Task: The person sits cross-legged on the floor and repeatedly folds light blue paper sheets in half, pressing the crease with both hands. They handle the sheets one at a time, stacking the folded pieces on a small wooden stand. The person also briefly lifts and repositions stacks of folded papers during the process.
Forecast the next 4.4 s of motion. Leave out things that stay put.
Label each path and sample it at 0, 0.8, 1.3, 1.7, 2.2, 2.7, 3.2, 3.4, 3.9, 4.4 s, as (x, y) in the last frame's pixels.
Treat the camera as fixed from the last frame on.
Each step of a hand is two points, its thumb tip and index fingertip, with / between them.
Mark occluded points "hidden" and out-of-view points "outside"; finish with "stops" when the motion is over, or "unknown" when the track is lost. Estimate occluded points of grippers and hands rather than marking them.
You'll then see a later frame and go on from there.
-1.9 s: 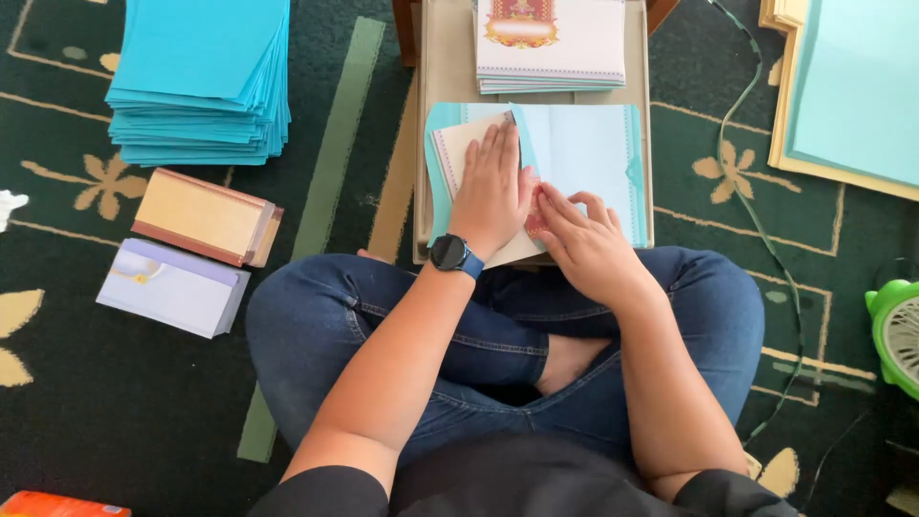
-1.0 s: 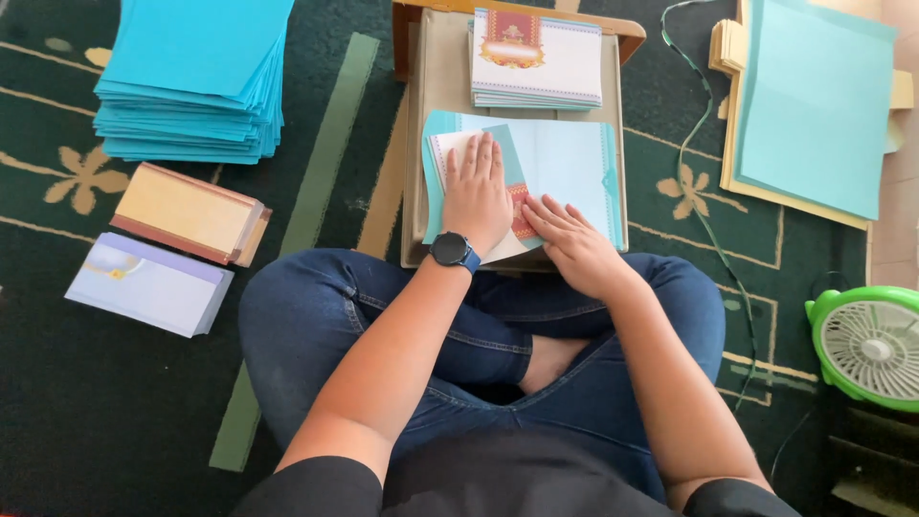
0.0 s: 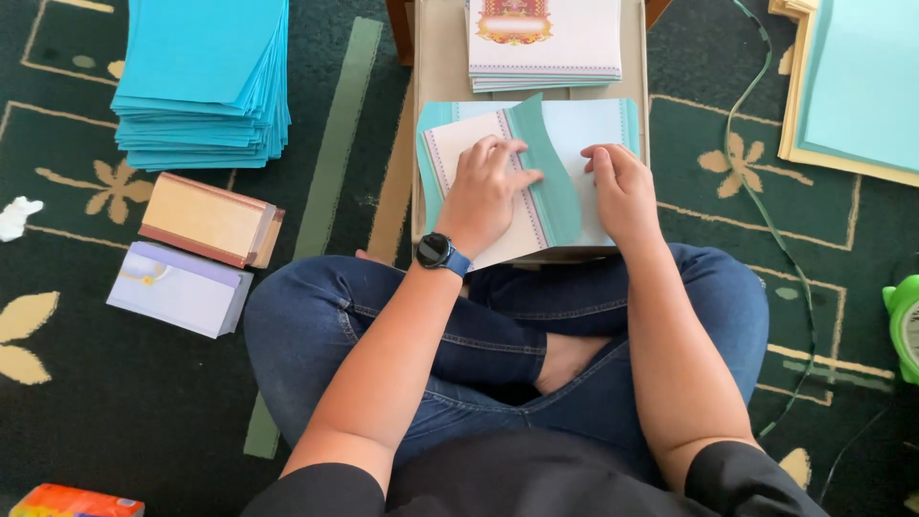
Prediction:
folded card with red and gold emblem: (495, 184) (486, 188) (491, 189) (489, 189) (573, 147) (563, 6) (549, 19) (569, 17) (548, 169) (551, 171)
stack of folded cards: (546, 42) (546, 42) (546, 42) (546, 42) (546, 42) (546, 42) (546, 34) (572, 8) (548, 147) (552, 146)
left hand: (508, 176)/(534, 181) (499, 167)/(493, 136) (492, 171)/(485, 128) (501, 240)/(497, 190) (497, 166)/(489, 145) (491, 17)/(460, 8) (482, 45)/(464, 27) (500, 28)/outside (496, 161)/(455, 92) (506, 159)/(465, 79)
right hand: (600, 150)/(582, 158) (538, 209)/(533, 183) (523, 165)/(501, 128) (552, 240)/(532, 205) (591, 170)/(604, 143) (617, 31)/(625, 12) (614, 22)/(598, 16) (634, 12)/outside (589, 183)/(649, 114) (600, 170)/(620, 119)

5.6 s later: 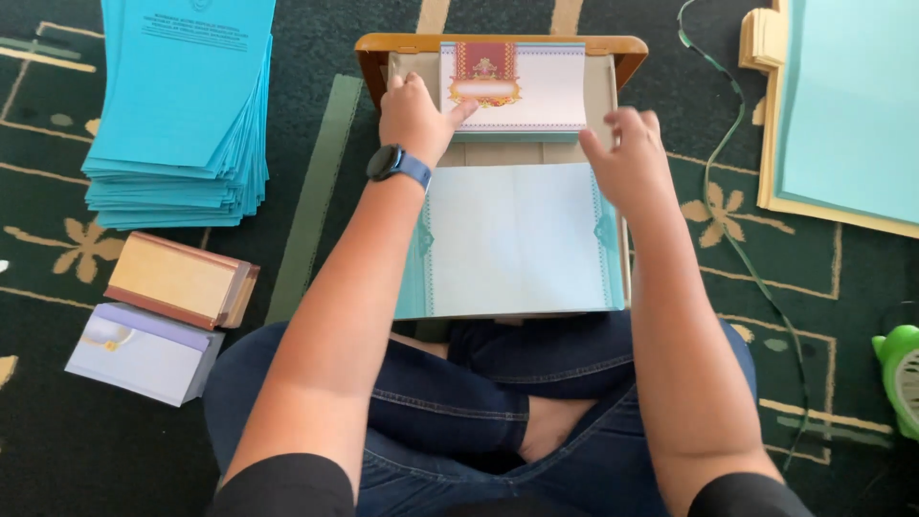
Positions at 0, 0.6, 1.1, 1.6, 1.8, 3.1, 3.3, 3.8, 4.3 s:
stack of unfolded light blue sheets: (510, 241) (502, 234) (510, 233) (557, 212) (557, 226) (545, 228) (532, 220) (527, 217) (524, 235)
light blue card sheet with red emblem: (510, 238) (499, 227) (507, 228) (554, 210) (555, 228) (543, 226) (532, 218) (526, 214) (523, 232)
left hand: (478, 102)/(419, 83) (431, 245)/(390, 244) (441, 234)/(419, 233) (444, 243)/(428, 225) (444, 247)/(409, 206) (459, 249)/(451, 218) (445, 234)/(432, 213) (447, 221)/(440, 213) (447, 216)/(422, 189)
right hand: (585, 127)/(606, 120) (591, 255)/(619, 234) (598, 246)/(633, 227) (655, 224)/(668, 199) (649, 249)/(665, 217) (652, 238)/(645, 229) (630, 234)/(631, 233) (635, 230)/(626, 219) (597, 240)/(598, 237)

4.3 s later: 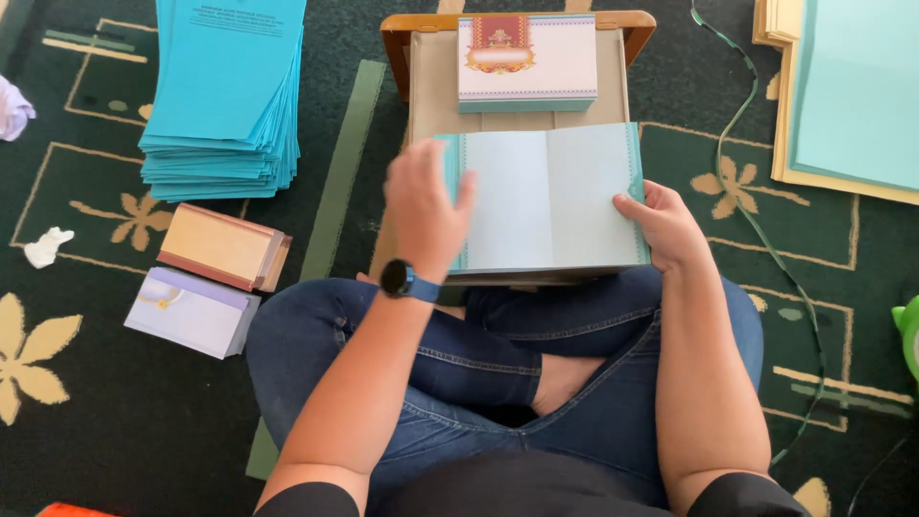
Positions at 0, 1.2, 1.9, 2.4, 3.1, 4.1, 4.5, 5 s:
light blue card sheet with red emblem: (540, 200) (515, 191) (505, 203) (504, 207) (484, 198) (500, 203) (493, 206) (495, 209)
left hand: (467, 170)/(444, 146) (494, 185)/(513, 156) (511, 212)/(521, 183) (508, 209)/(516, 180) (511, 208)/(542, 178) (506, 206)/(507, 169) (517, 217)/(519, 177) (509, 218)/(509, 176)
right hand: (607, 195)/(608, 193) (545, 244)/(538, 212) (549, 211)/(535, 179) (525, 291)/(537, 241) (519, 238)/(524, 237) (554, 234)/(559, 199) (544, 229)/(527, 197) (545, 236)/(525, 198)

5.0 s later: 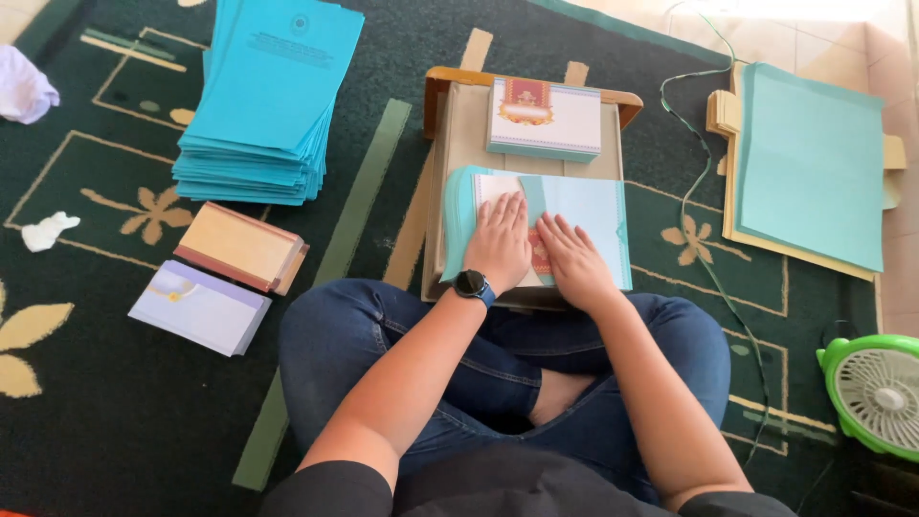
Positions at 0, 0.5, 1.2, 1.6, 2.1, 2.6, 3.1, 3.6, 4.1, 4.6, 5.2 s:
light blue card sheet with red emblem: (511, 230) (520, 232) (526, 228) (513, 217) (511, 224) (513, 226) (510, 227) (515, 222) (561, 132) (543, 108) (542, 107)
left hand: (525, 238)/(526, 203) (528, 239)/(535, 220) (545, 235)/(562, 237) (546, 225)/(553, 225) (525, 223)/(532, 192) (518, 220)/(515, 184) (512, 220)/(513, 185) (511, 282)/(520, 253) (514, 128)/(500, 111) (526, 148)/(504, 111) (548, 241)/(553, 220)
right hand: (552, 257)/(537, 224) (568, 268)/(555, 235) (585, 244)/(587, 215) (591, 229)/(574, 209) (544, 235)/(537, 203) (546, 266)/(544, 229) (545, 250)/(549, 214) (569, 234)/(569, 209) (608, 147)/(622, 121) (578, 125)/(602, 104) (605, 260)/(631, 242)

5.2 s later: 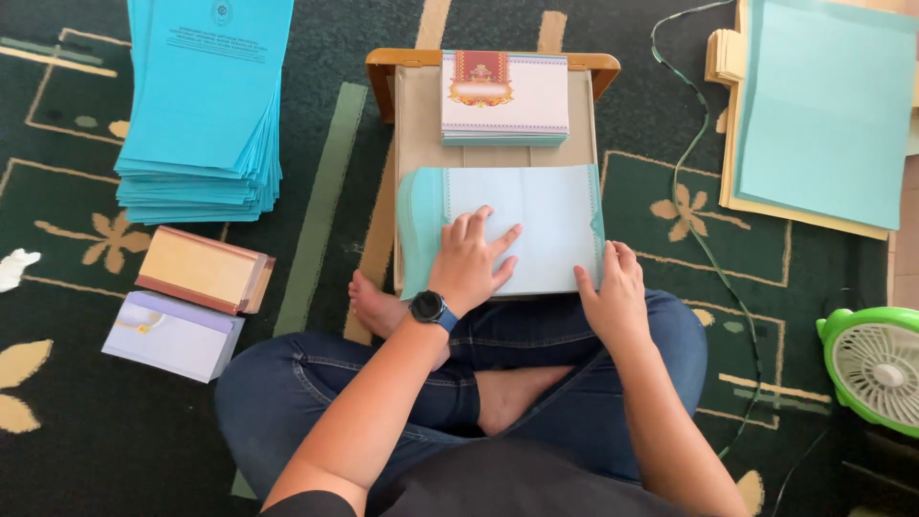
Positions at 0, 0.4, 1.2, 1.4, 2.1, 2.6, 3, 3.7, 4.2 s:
light blue card sheet with red emblem: (505, 230) (495, 223) (488, 230) (488, 230) (488, 229) (476, 221) (482, 226) (465, 238) (467, 236)
left hand: (514, 257)/(518, 232) (464, 218)/(482, 202) (481, 233)/(475, 198) (482, 233)/(475, 195) (499, 239)/(495, 204) (499, 264)/(527, 238) (446, 192)/(435, 184) (470, 227)/(466, 186) (474, 235)/(471, 200)
right hand: (579, 270)/(609, 244) (492, 316)/(504, 258) (502, 219)/(507, 182) (507, 263)/(512, 222) (548, 229)/(571, 194) (605, 230)/(606, 201) (553, 246)/(542, 234) (509, 274)/(488, 249) (495, 219)/(473, 188)

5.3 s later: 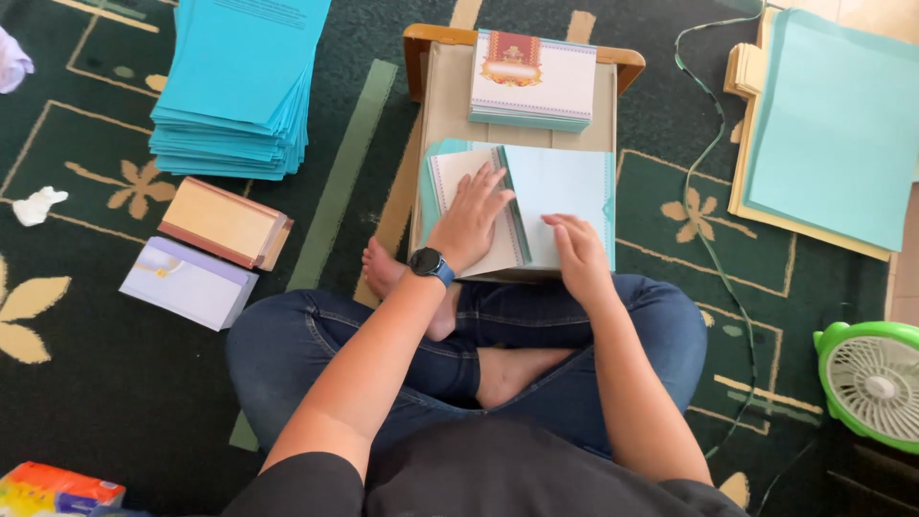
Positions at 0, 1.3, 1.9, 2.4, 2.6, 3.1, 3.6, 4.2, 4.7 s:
light blue card sheet with red emblem: (481, 210) (478, 211) (480, 211) (557, 189) (555, 103) (538, 72) stops
light blue card sheet with teal edge: hidden hidden hidden (522, 222) (522, 222) (522, 222) (522, 222) (544, 204) (533, 196)
left hand: (491, 211)/(513, 197) (486, 204)/(481, 167) (515, 265)/(506, 212) (487, 189)/(497, 192) (505, 102)/(474, 64) (523, 122)/(496, 76) (530, 117)/(519, 80) (539, 210)/(529, 221) (529, 199)/(523, 205)
right hand: (557, 226)/(542, 217) (508, 178)/(486, 149) (528, 254)/(515, 219) (570, 214)/(593, 178) (598, 142)/(613, 118) (554, 116)/(588, 89) (606, 157)/(620, 148) (568, 252)/(567, 223) (528, 267)/(543, 219)

